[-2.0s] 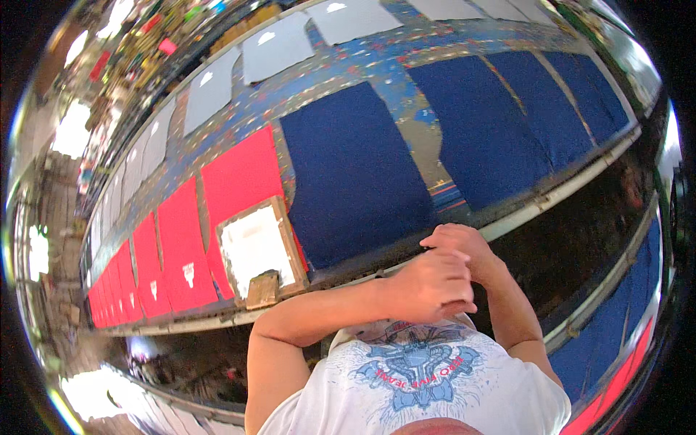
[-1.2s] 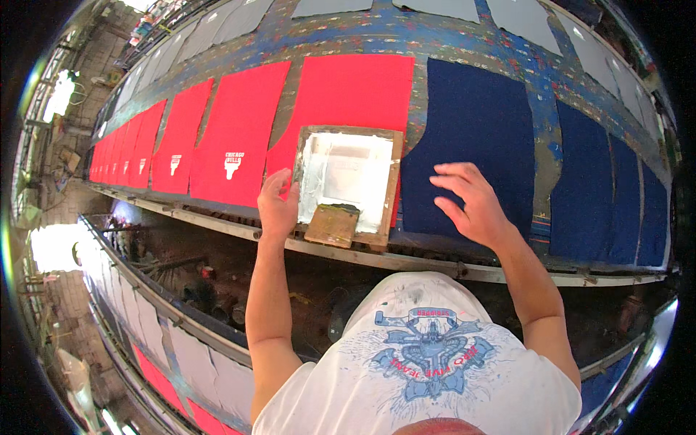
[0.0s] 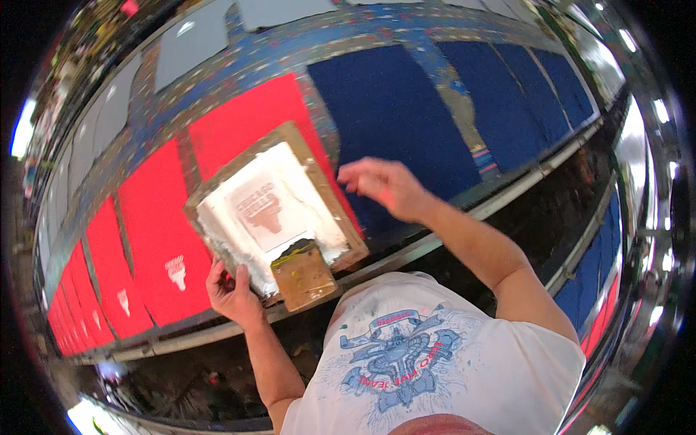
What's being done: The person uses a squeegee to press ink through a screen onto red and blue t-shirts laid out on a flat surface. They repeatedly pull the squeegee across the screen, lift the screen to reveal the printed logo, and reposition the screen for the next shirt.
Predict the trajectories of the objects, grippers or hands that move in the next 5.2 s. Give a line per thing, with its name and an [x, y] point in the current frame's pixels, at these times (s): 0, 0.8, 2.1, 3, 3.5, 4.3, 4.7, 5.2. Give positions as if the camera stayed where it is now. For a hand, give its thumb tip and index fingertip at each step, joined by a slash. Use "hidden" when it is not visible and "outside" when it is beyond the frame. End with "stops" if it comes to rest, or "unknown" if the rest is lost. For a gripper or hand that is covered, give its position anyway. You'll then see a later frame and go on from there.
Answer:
wooden screen printing frame: [272, 212] [424, 155] stops
wooden squeegee: [302, 276] [441, 202] [450, 188] [428, 149] [424, 146] [424, 149] [441, 192] [452, 196]
left hand: [241, 268]/[223, 261] [380, 194]/[372, 182] [390, 185]/[380, 163] [389, 187]/[382, 169] [391, 190]/[382, 173] [387, 183]/[380, 176] [382, 177]/[377, 179] [381, 173]/[369, 172]
right hand: [358, 178]/[341, 170] [472, 192]/[468, 167] [460, 197]/[448, 188] [440, 161]/[424, 150] [434, 157]/[418, 149] [437, 152]/[418, 149] [452, 201]/[435, 195] [481, 180]/[479, 167]

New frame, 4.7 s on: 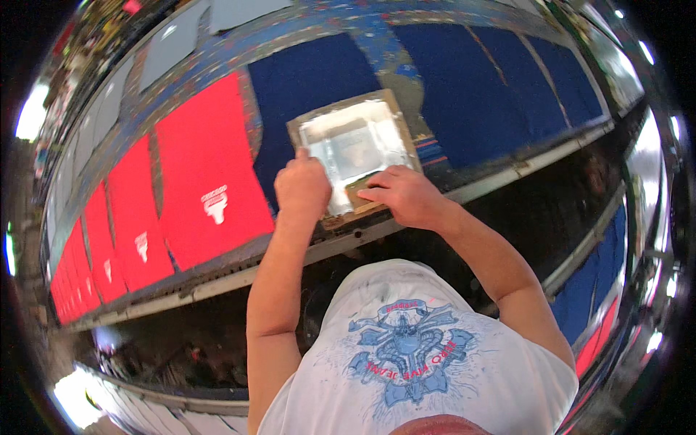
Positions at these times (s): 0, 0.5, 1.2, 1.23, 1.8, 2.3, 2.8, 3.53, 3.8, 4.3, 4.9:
navy fabric panel: [462, 92] [462, 92] [445, 101] [445, 100] [457, 92] [463, 13] [460, 67] [454, 94] [462, 98] [460, 103] [458, 92]
left hand: [312, 173]/[309, 175] [310, 170]/[299, 168] [444, 177]/[426, 176] [443, 175]/[426, 175] [444, 158]/[432, 162] outside/[440, 1] [419, 102]/[422, 105] [420, 163]/[406, 153] [425, 160]/[413, 143] [419, 172]/[411, 160] [417, 177]/[410, 160]
right hand: [386, 202]/[363, 194] [420, 181]/[416, 165] [514, 140]/[518, 141] [513, 141]/[518, 142] [516, 115]/[511, 103] [539, 12]/[536, 1] [519, 85]/[514, 74] [512, 132]/[506, 123] [516, 128]/[511, 121] [512, 138]/[509, 135] [510, 141]/[508, 139]

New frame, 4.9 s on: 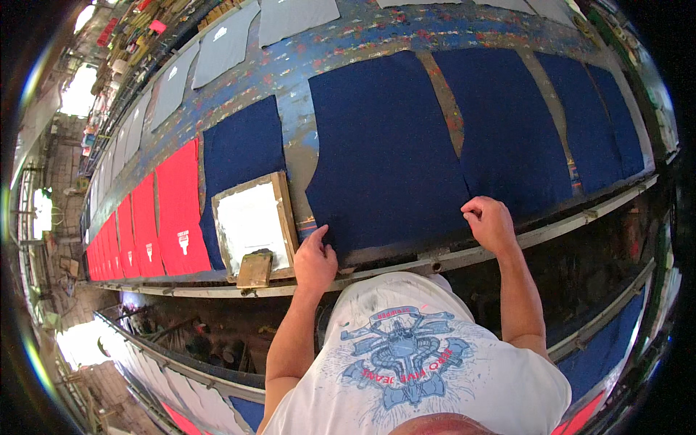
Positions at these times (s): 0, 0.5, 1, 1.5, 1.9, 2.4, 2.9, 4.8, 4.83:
wooden screen printing frame: [253, 226] [253, 226] [253, 226] [253, 226] [266, 223] [272, 219] [250, 228] [240, 218] [241, 218]
wooden squeegee: [254, 270] [254, 270] [254, 270] [254, 270] [269, 267] [273, 265] [256, 276] [249, 268] [250, 267]
navy fabric panel: [386, 154] [386, 155] [243, 134] stops
left hand: [327, 247]/[324, 229] [332, 251]/[329, 226] [310, 249]/[299, 232] [230, 240]/[220, 231] [245, 247]/[229, 230] [245, 244]/[233, 233] [238, 251]/[227, 247] [222, 243]/[214, 238] [222, 243]/[215, 238]
right hand: [466, 214]/[465, 210] [469, 216]/[469, 210] [463, 197]/[466, 193] [294, 211]/[286, 193] [242, 175]/[252, 166] [243, 167]/[268, 161] [233, 151]/[261, 148] [293, 272]/[285, 249] [293, 272]/[285, 248]

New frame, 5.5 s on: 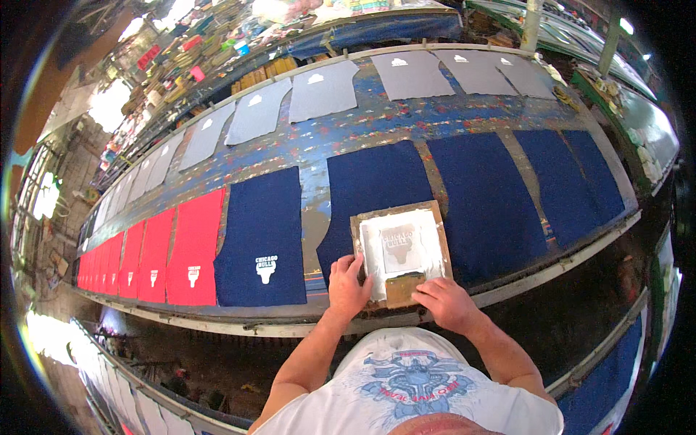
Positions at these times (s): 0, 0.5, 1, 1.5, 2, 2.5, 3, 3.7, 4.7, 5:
wooden screen printing frame: [400, 250] [399, 255] [396, 256] [395, 258] [395, 256] [394, 252] [386, 256] stops
wooden squeegee: [406, 289] [409, 290] [396, 256] [390, 251] [389, 238] [399, 291] [399, 298] [366, 299] [380, 301] [380, 301]
left hand: [369, 277]/[361, 255] [364, 273]/[363, 259] [359, 274]/[361, 258] [356, 278]/[358, 260] [361, 275]/[359, 270] [363, 276]/[361, 271] [359, 295]/[348, 271] [308, 316]/[292, 298] [247, 314]/[257, 298] [249, 313]/[257, 299]
right hand: [428, 304]/[416, 295] [429, 292]/[415, 282] [416, 263]/[400, 249] [409, 258]/[387, 248] [409, 237]/[391, 233] [416, 294]/[396, 287] [407, 314]/[399, 293] [367, 321]/[355, 313] [375, 332]/[365, 325] [377, 333]/[367, 326]

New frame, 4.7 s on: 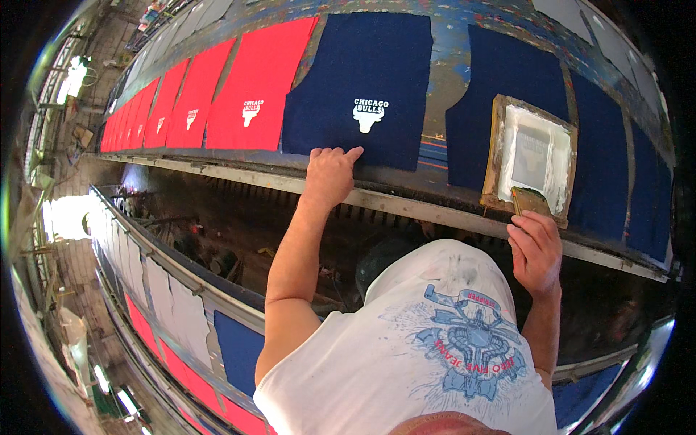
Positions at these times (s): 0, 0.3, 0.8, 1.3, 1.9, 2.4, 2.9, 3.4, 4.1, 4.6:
navy fabric panel: [599, 158] [599, 158] [599, 158] [599, 158] [602, 168] [594, 158] [599, 156] [601, 134] [608, 121] [590, 151]
left hand: [342, 168]/[359, 150] [343, 167]/[358, 151] [442, 174]/[454, 157] [615, 362]/[621, 350] [574, 222]/[574, 219] [563, 214]/[562, 208] [560, 213]/[561, 199] [575, 145]/[581, 131] [590, 125]/[587, 112] [556, 192]/[557, 179]
right hand: [513, 238]/[512, 227] [514, 241]/[513, 230] [535, 237]/[536, 227] [610, 230]/[614, 224] [609, 230]/[612, 233] [609, 220]/[610, 226] [628, 207]/[630, 200] [631, 186]/[627, 174] [649, 171]/[647, 156] [611, 220]/[610, 209]

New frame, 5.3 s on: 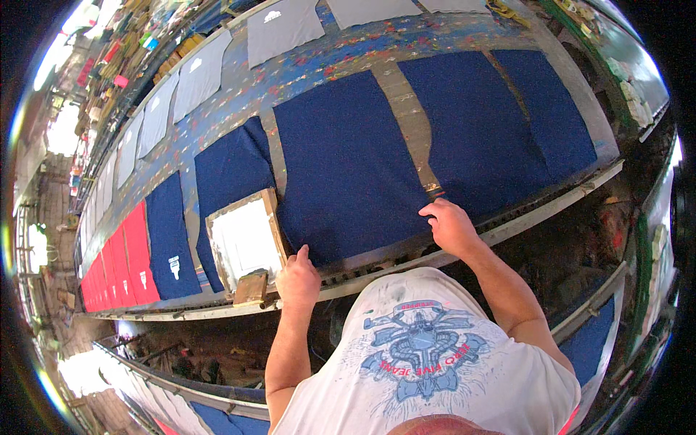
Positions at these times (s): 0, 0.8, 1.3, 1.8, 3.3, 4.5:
navy fabric panel: [476, 130] [476, 130] [469, 136] [476, 130] [488, 72] [478, 132]
left hand: [307, 262]/[304, 247] [409, 198]/[396, 161] [422, 205]/[414, 183] [442, 218]/[450, 206] [417, 123]/[425, 89] [442, 216]/[432, 192]
right hand: [430, 221]/[423, 214] [486, 201]/[488, 195] [540, 177]/[545, 178] [531, 178]/[537, 177] [551, 78]/[542, 62] [534, 176]/[533, 171]

